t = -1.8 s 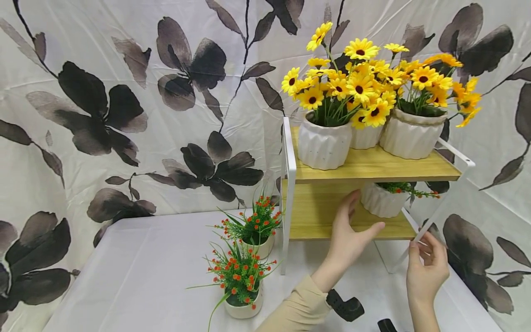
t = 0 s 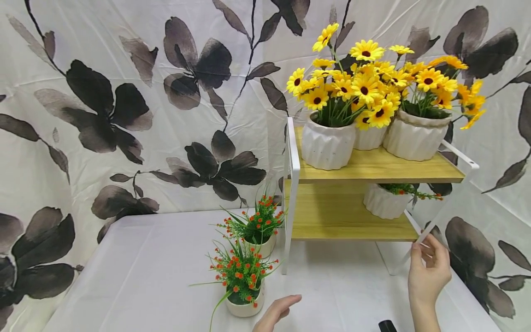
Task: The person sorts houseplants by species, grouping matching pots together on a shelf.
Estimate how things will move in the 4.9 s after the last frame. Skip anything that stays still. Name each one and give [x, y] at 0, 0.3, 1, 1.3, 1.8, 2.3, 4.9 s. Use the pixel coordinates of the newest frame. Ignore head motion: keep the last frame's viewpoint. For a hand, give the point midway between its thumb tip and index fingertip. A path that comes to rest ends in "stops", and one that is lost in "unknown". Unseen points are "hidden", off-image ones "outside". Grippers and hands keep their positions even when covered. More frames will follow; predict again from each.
left hand: [294, 311] [272, 316] unknown

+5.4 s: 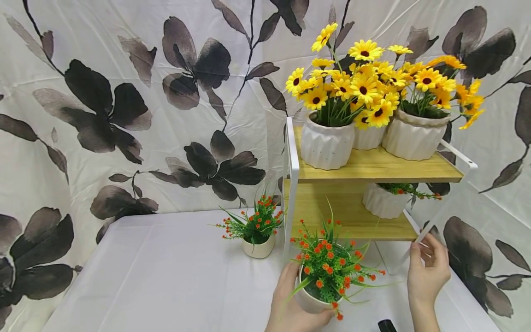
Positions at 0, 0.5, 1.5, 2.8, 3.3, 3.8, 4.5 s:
orange-flowered plant in smooth cream pot: hidden [342, 255] [355, 217] [347, 196] [349, 194] stops

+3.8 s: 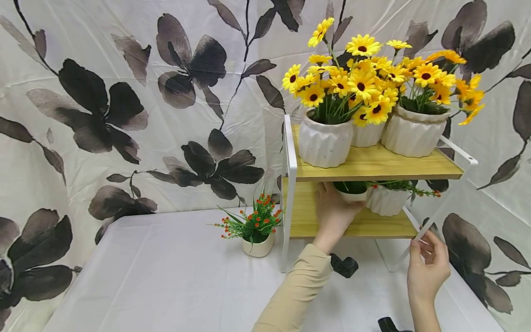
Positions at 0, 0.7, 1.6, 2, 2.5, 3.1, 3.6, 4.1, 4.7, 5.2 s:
left hand: [338, 186] [336, 191] [335, 196] [336, 210] [328, 229] [306, 258] [274, 263] [249, 255] [240, 245] [246, 241]

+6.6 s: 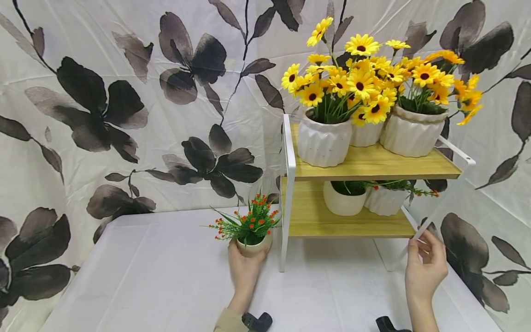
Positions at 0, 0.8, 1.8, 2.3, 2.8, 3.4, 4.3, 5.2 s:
orange-flowered plant in smooth cream pot: [251, 233] [243, 243] [248, 275] hidden hidden [314, 236] [321, 218] [319, 206]
left hand: [245, 240] [235, 248] [239, 275] unknown

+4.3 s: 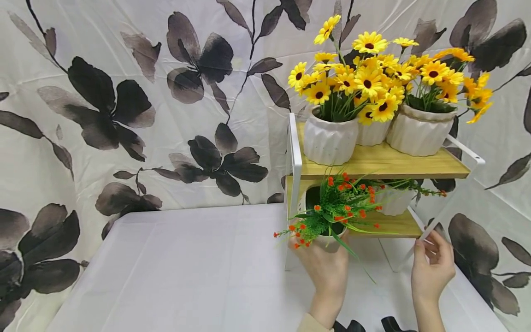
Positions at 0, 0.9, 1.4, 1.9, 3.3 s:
orange-flowered plant in smooth cream pot: [326, 216] [324, 204] [319, 202] [317, 199] [315, 199]
left hand: [328, 221] [320, 215] [310, 208] [310, 201] [328, 233]

